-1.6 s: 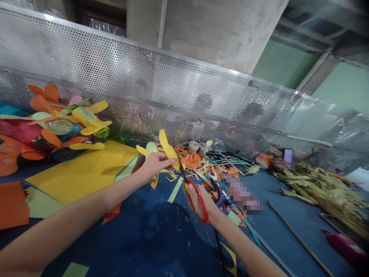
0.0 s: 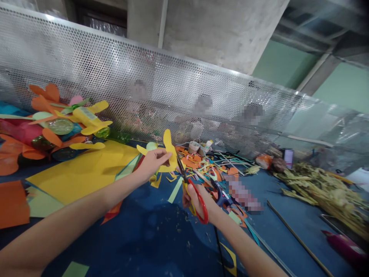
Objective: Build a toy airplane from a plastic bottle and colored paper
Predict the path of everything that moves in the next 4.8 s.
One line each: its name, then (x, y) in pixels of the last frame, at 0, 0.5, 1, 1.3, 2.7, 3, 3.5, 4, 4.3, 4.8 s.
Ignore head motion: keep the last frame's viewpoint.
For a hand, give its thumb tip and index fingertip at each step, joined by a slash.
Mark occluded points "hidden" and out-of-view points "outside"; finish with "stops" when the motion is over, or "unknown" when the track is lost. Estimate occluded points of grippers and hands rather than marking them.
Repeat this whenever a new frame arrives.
yellow paper propeller: (171, 152) (175, 157) (176, 156) (176, 156) (174, 157) (175, 158) (177, 159) stops
left hand: (174, 155)/(173, 159) (178, 161)/(176, 167) (178, 161)/(179, 167) (178, 161)/(177, 166) (176, 157)/(175, 159) (177, 159)/(175, 163) (180, 160)/(176, 162) (180, 163)/(176, 166) stops
right hand: (185, 184)/(187, 205) (187, 183)/(185, 201) (186, 183)/(188, 199) (187, 183)/(189, 200) (188, 184)/(193, 199) (186, 186)/(185, 202) (190, 184)/(187, 201) stops

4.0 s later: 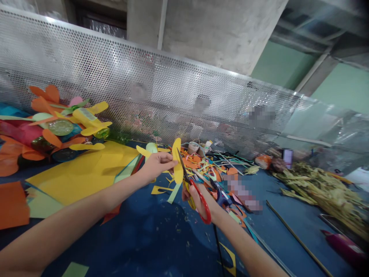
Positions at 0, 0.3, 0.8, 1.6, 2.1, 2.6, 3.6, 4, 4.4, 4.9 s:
red and yellow scissors: (189, 184) (189, 184) (190, 185) (192, 191) (192, 191) (191, 189) (191, 184) (187, 185) stops
yellow paper propeller: (177, 160) (178, 161) (178, 161) (179, 163) (178, 163) (178, 163) (177, 161) (176, 164) (167, 168) (165, 193)
left hand: (180, 163)/(175, 166) (179, 163)/(175, 165) (180, 163)/(176, 166) (179, 165)/(180, 167) (180, 164)/(180, 167) (179, 163)/(179, 166) (177, 161)/(177, 166) (176, 165)/(175, 168) (169, 170)/(170, 172) (165, 196)/(168, 195)

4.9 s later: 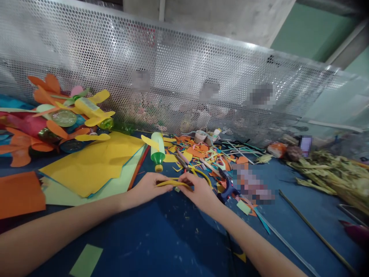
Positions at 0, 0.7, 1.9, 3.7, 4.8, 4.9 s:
yellow paper propeller: (172, 182) (179, 197) (180, 201) (183, 200) (179, 200) (179, 200)
dark blue glue gun: (227, 186) (227, 186) (231, 190) (236, 181) (211, 191) (210, 190)
left hand: (172, 186)/(176, 185) (170, 201)/(178, 204) (172, 204)/(180, 208) (189, 162)/(192, 157) (189, 233)/(181, 208) (189, 233)/(182, 208)
right hand: (181, 185)/(180, 182) (205, 181)/(205, 182) (226, 190)/(226, 191) (231, 196)/(231, 190) (208, 203)/(207, 205) (208, 205)/(203, 199)

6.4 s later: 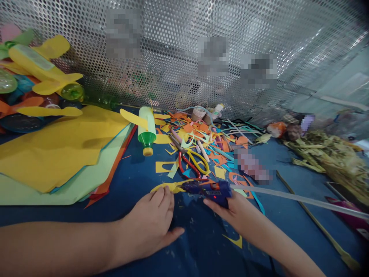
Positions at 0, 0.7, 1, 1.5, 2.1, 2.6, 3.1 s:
right hand: (205, 200)/(201, 191) (203, 200)/(200, 191) (205, 202)/(203, 196) (207, 202)/(204, 202) (208, 203)/(204, 199) (206, 204)/(202, 199) (212, 209)/(206, 204)

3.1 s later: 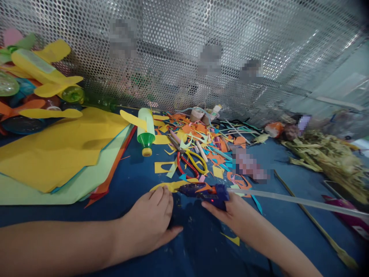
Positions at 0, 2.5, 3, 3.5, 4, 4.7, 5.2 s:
dark blue glue gun: (209, 193) (171, 188) (174, 190) (170, 191) (171, 192) (173, 189) (197, 175)
left hand: (181, 225)/(173, 196) (152, 158)/(158, 147) (153, 157)/(159, 144) stops
right hand: (210, 208)/(204, 204) (176, 187)/(171, 182) (178, 187)/(174, 179) (175, 188)/(172, 179) (177, 188)/(174, 178) (177, 187)/(174, 178) (194, 170)/(185, 175)

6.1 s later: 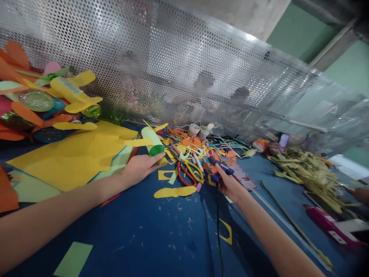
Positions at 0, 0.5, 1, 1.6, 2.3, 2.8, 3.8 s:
yellow paper propeller: (175, 192) (175, 192) (170, 181) (164, 169) (164, 168) (163, 171) (163, 175)
green bottle airplane with yellow wings: (152, 142) (153, 142) (153, 143) (157, 144) (157, 144) (159, 145) (163, 149)
left hand: (161, 165)/(163, 154) (161, 165)/(163, 154) (161, 166)/(164, 155) (155, 168)/(167, 157) (155, 167)/(166, 157) (157, 170)/(168, 160) (157, 176)/(169, 165)
right hand: (216, 166)/(214, 171) (203, 182)/(209, 189) (182, 182)/(177, 183) (171, 168)/(171, 168) (170, 166)/(171, 166) (166, 170)/(171, 166) (164, 175)/(171, 173)

